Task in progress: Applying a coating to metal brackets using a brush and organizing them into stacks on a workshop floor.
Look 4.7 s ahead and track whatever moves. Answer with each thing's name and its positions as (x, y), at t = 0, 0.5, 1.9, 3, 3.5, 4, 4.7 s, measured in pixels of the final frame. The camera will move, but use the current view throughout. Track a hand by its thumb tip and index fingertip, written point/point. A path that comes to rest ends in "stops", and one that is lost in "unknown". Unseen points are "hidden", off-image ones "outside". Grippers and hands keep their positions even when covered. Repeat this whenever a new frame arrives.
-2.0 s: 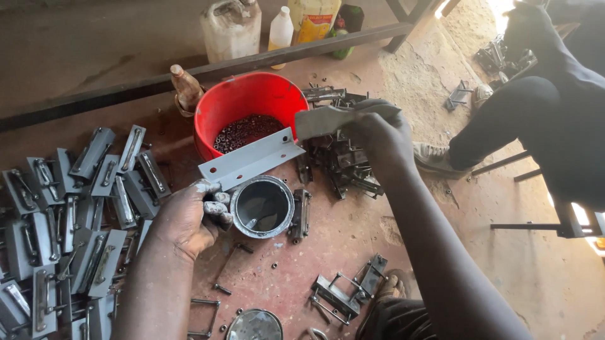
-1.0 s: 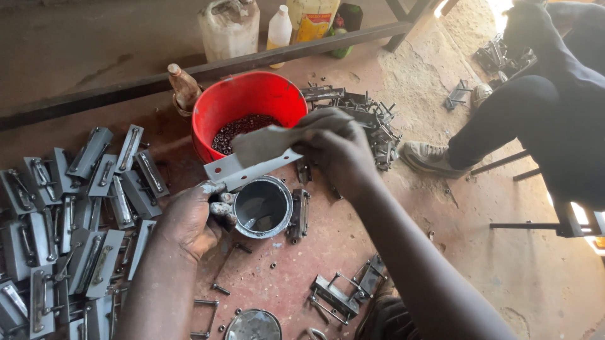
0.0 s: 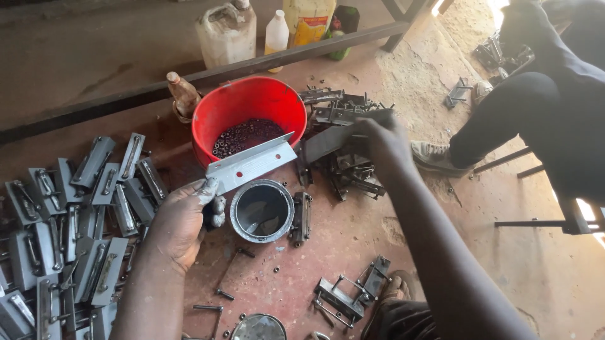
grey angle bracket with holes: (251, 163) (240, 196) (231, 182) (237, 174) (229, 176) (229, 173) (237, 168)
grey paint brush: (342, 135) (345, 124) (267, 164) (309, 144) (312, 139) (299, 134) (301, 130)
left hand: (216, 180)/(224, 190) (215, 204)/(219, 193) (190, 200)/(193, 190) (178, 195)/(182, 181) (176, 195)/(181, 182) (182, 189)/(184, 186) (216, 184)/(223, 198)
right hand: (355, 121)/(358, 120) (356, 111)/(362, 110) (280, 146)/(284, 145) (320, 130)/(323, 127) (322, 127)/(326, 123) (319, 119)/(322, 115) (325, 118)/(323, 114)

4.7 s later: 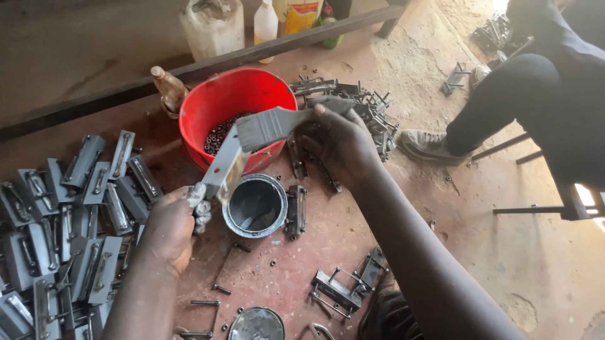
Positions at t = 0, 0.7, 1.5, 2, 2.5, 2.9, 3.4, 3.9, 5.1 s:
grey angle bracket with holes: (227, 162) (178, 141) (206, 142) (227, 143) (241, 156) (249, 166) (251, 149) (237, 148) (225, 175)
grey paint brush: (291, 121) (213, 183) (242, 158) (262, 129) (326, 99) (331, 108) (267, 158) (341, 100) (266, 161)
left hand: (206, 180)/(214, 193) (160, 171)/(166, 180) (173, 175)/(175, 183) (201, 173)/(199, 185) (203, 178)/(196, 194) (206, 181)/(193, 202) (214, 172)/(208, 190) (223, 184)/(230, 193) (210, 198)/(215, 199)
right hand: (316, 108)/(314, 104) (226, 196)/(223, 186) (265, 152)/(254, 142) (275, 152)/(266, 139) (349, 99)/(341, 90) (356, 97)/(353, 91) (302, 127)/(288, 121) (366, 89)/(365, 84) (259, 182)/(258, 167)

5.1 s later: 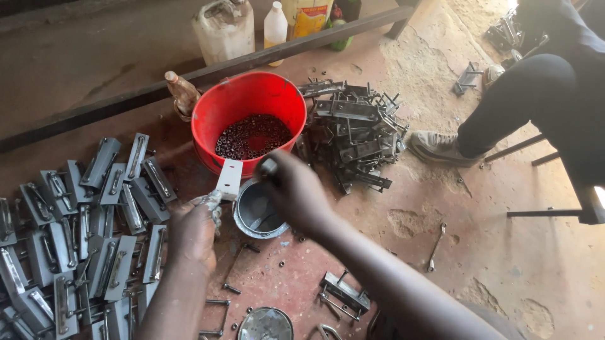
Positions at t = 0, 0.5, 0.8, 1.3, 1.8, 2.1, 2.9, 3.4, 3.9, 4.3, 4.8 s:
grey angle bracket with holes: (228, 181) (233, 194) (237, 198) (244, 205) (240, 185) (209, 174) (200, 163) (142, 164) (129, 158) (174, 158) (182, 202)
grey paint brush: (268, 167) (318, 189) (317, 181) (299, 170) (259, 174) (302, 148) (310, 138) (292, 270) (253, 298) (278, 304) (283, 265)
square metal U-bolt: (224, 317) (224, 317) (224, 317) (224, 317) (224, 317) (224, 317) (224, 317) (224, 317) (240, 294) (257, 272) (282, 236)
left hand: (214, 203)/(219, 204) (237, 203)/(235, 192) (251, 222)/(245, 211) (207, 216)/(215, 216) (197, 199)/(207, 206) (164, 189)/(171, 199) (163, 188)/(174, 193) (111, 191)/(122, 193) (101, 182)/(125, 185) (134, 177)/(151, 182) (180, 203)/(191, 196)
right hand: (261, 188)/(260, 173) (261, 197)/(262, 194) (262, 205)/(264, 204) (291, 129)/(298, 149) (272, 152)/(275, 163) (309, 132)/(311, 139) (317, 128)/(315, 129) (251, 293)/(253, 291) (231, 324)/(232, 320) (230, 314)/(224, 307) (293, 242)/(294, 233)

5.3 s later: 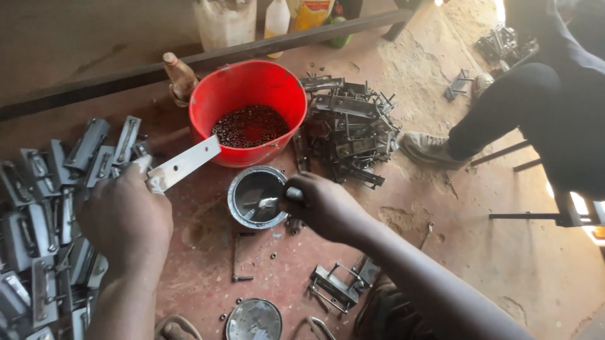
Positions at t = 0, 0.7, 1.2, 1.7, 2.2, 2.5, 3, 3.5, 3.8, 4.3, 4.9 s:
grey angle bracket with holes: (184, 164) (231, 183) (231, 187) (256, 213) (257, 197) (257, 181) (244, 192) (213, 255) (218, 253) (220, 255) (193, 201)
grey paint brush: (295, 194) (311, 194) (286, 181) (285, 183) (282, 192) (287, 249) (288, 252) (250, 206) (260, 207) (254, 217) (286, 153)
square metal U-bolt: (268, 202) (267, 163) (255, 188) (263, 213) (249, 212) (256, 194) (232, 197) (214, 240) (221, 240) (220, 245) (182, 197)
left hand: (138, 183)/(144, 167) (190, 190)/(198, 181) (192, 192)/(203, 180) (213, 201)/(231, 196) (226, 180)/(232, 167) (237, 226)/(239, 243) (235, 215)/(231, 228) (205, 258)/(188, 268) (215, 248)/(182, 261) (203, 252)/(186, 262) (185, 227)/(146, 208)
right hand: (284, 208)/(285, 195) (275, 165)/(279, 170) (263, 192)/(269, 183) (271, 187)/(266, 176) (272, 210)/(271, 214) (263, 200)/(258, 202) (240, 230)/(240, 241) (253, 200)/(251, 194) (258, 204)/(262, 197) (251, 217)/(253, 206) (305, 137)/(299, 144)

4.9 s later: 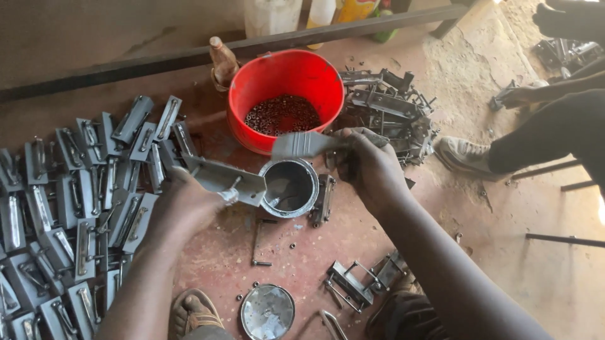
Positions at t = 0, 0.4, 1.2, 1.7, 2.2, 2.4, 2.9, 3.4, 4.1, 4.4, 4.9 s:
grey angle bracket with holes: (225, 180) (215, 138) (206, 129) (209, 125) (194, 185) (196, 174) (206, 172) (202, 160) (235, 137) (240, 145) (232, 141)
grey paint brush: (321, 144) (308, 173) (308, 161) (297, 171) (291, 198) (269, 192) (308, 223) (294, 281) (352, 265) (406, 255) (357, 159)
square metal U-bolt: (216, 176) (226, 123) (217, 116) (227, 117) (198, 171) (203, 163) (210, 156) (202, 138) (235, 110) (245, 122) (239, 127)
square metal U-bolt: (256, 242) (256, 242) (256, 242) (256, 242) (256, 242) (256, 242) (256, 242) (256, 242) (288, 253) (302, 236) (335, 141)
left hand: (216, 205)/(181, 182) (231, 176)/(176, 131) (238, 155)/(167, 116) (242, 164)/(173, 117) (196, 201)/(160, 185) (203, 196)/(165, 174) (212, 184)/(169, 172) (222, 165)/(166, 152) (225, 145)/(240, 162) (209, 124)/(257, 140) (195, 125)/(228, 177)
right hand: (343, 129)/(335, 136) (334, 147)/(331, 157) (339, 148)/(336, 150) (327, 158)/(326, 164) (302, 177)/(301, 182) (283, 177)/(286, 184) (301, 213)/(300, 209) (252, 268)/(245, 266) (297, 266)/(298, 259) (337, 247)/(335, 239) (342, 165)/(340, 157)

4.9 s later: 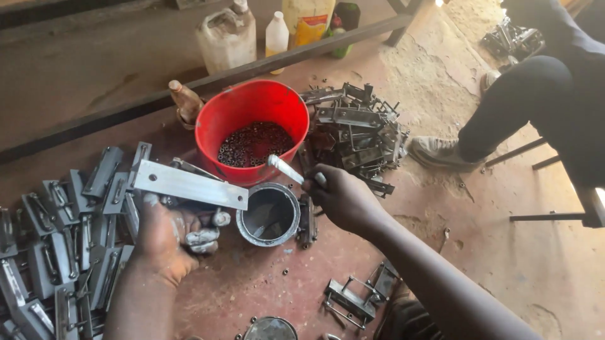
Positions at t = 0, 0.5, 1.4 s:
grey angle bracket with holes: (191, 185) (232, 191) (242, 200)
grey paint brush: (320, 181) (322, 217) (291, 202)
square metal U-bolt: (197, 170) (237, 177) (249, 182)
square metal U-bolt: (288, 171) (283, 164) (253, 200)
left hand: (150, 176)/(192, 222) (205, 175)/(233, 213) (230, 181)/(267, 208)
right hand: (307, 189)/(305, 181) (292, 171)/(288, 180) (265, 212)/(270, 201)

